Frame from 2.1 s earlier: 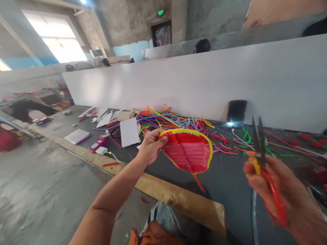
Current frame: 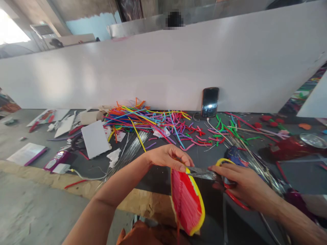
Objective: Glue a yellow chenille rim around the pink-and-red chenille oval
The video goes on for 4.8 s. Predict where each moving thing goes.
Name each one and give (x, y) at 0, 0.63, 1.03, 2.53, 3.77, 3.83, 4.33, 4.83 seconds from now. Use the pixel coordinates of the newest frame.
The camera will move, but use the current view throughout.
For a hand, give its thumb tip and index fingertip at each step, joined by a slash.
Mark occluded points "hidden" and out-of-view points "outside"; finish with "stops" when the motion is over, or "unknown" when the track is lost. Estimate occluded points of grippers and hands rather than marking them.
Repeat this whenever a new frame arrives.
pink-and-red chenille oval with yellow rim: (186, 200) (189, 200) (189, 200) (161, 180) (173, 180) (176, 183) (179, 182) (179, 184)
scissors with red and yellow handles: (219, 178) (221, 178) (221, 177) (248, 144) stops
left hand: (185, 173)/(187, 170) (188, 172)/(189, 171) (188, 170)/(188, 170) (164, 164)/(167, 160) (167, 149)/(172, 148) (167, 151)/(176, 144) (185, 164)/(184, 160) (184, 156)/(185, 159)
right hand: (215, 180)/(207, 170) (216, 179)/(206, 170) (218, 178)/(207, 170) (190, 162)/(184, 153) (189, 173)/(185, 168) (190, 172)/(185, 169) (203, 157)/(191, 157) (193, 165)/(190, 165)

